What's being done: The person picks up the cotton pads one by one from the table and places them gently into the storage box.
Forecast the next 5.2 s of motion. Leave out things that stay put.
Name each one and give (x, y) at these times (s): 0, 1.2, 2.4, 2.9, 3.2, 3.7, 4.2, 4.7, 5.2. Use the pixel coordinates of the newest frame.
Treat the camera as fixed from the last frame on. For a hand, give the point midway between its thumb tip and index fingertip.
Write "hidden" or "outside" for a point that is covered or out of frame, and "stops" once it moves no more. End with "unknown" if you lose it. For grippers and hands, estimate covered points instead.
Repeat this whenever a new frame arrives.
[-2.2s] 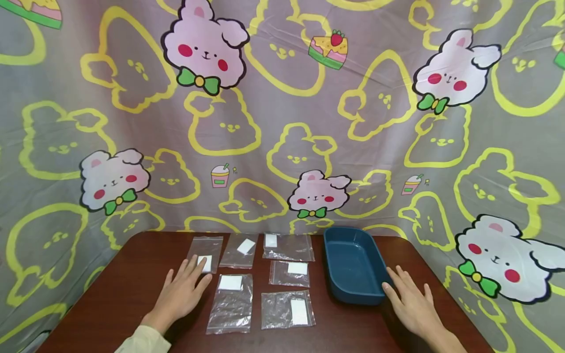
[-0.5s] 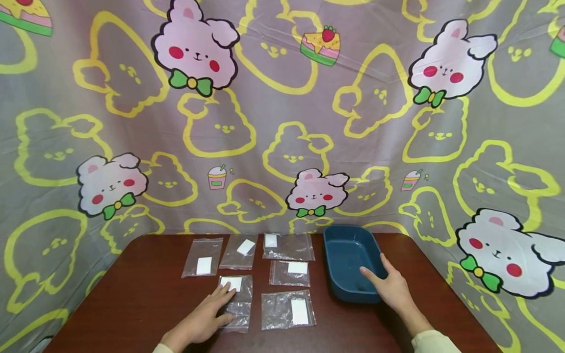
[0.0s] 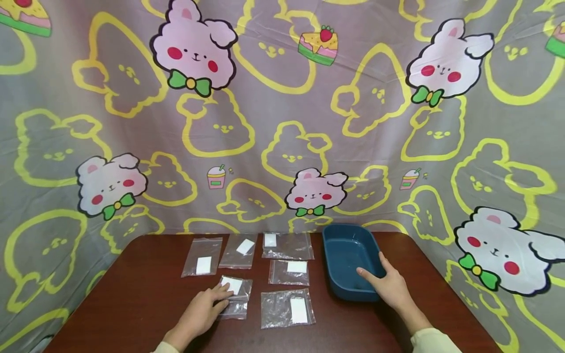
cotton pad in clear zip bag: (234, 297) (241, 269) (290, 254) (317, 252) (330, 248) (344, 248) (355, 253) (362, 266) (366, 277)
left hand: (230, 300) (231, 267) (280, 250) (309, 247) (324, 243) (339, 243) (351, 248) (358, 262) (362, 268)

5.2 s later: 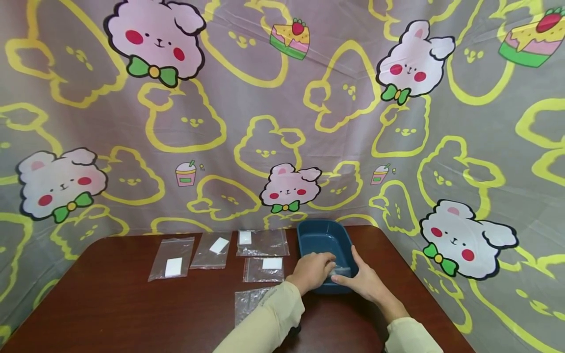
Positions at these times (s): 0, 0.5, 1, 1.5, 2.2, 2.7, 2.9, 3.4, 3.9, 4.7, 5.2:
cotton pad in clear zip bag: (339, 271) (328, 268) stops
cotton pad in clear zip bag: (247, 302) (247, 302) (247, 302) (247, 302) (269, 306) (267, 306) (267, 304) (268, 294) (270, 284) (288, 273) (304, 262)
left hand: (335, 262) (313, 257) (279, 276) (269, 294) (267, 304) (265, 300) (265, 298) (266, 290) (269, 284) (285, 271) (301, 261)

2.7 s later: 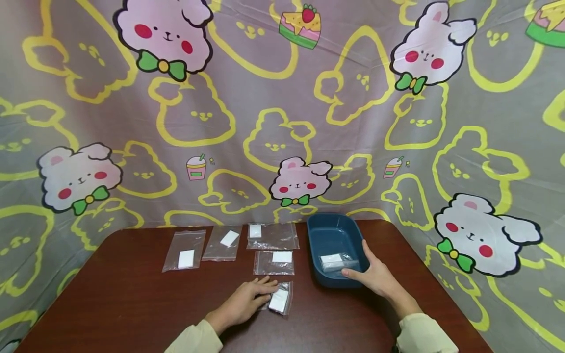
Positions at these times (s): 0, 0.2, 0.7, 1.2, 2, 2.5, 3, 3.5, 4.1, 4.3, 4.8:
cotton pad in clear zip bag: (277, 299) (277, 297) (277, 287) (280, 278) (297, 267) (314, 256) (333, 253) (347, 255) (352, 260) (351, 263) (346, 264)
left hand: (274, 293) (274, 291) (276, 284) (278, 277) (294, 265) (311, 256) (331, 249) (344, 251) (345, 264) (344, 268) (344, 257)

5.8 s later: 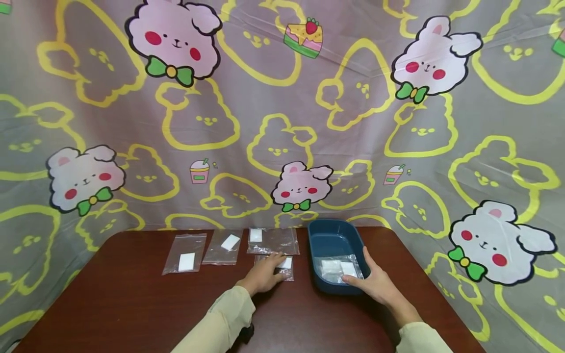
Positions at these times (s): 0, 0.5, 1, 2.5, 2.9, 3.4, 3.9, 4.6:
cotton pad in clear zip bag: (279, 267) (276, 266) (276, 269) (279, 267) (293, 251) (326, 246) (344, 260) (348, 267)
left hand: (286, 266) (282, 266) (281, 266) (281, 264) (291, 249) (325, 245) (342, 257) (349, 267)

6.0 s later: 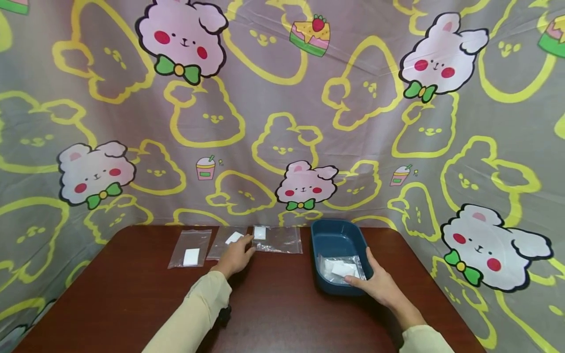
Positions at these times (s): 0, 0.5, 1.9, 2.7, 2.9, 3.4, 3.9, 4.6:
cotton pad in clear zip bag: (225, 241) (227, 240) (233, 237) (278, 228) (295, 228) (327, 230) (333, 236) (339, 252)
left hand: (254, 242) (241, 243) (236, 242) (273, 232) (289, 234) (324, 236) (341, 243) (349, 259)

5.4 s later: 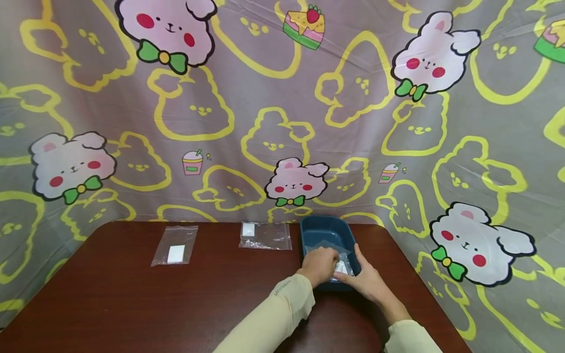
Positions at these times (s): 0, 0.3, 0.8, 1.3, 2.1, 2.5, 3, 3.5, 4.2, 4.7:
cotton pad in larger clear zip bag: (265, 235) (265, 235) (265, 235) (268, 235) (264, 240) (264, 240) (273, 231) (291, 232) (323, 246) (324, 258)
left hand: (337, 264) (328, 246) (277, 232) (260, 235) (255, 242) (256, 238) (267, 229) (288, 228) (320, 238) (320, 256)

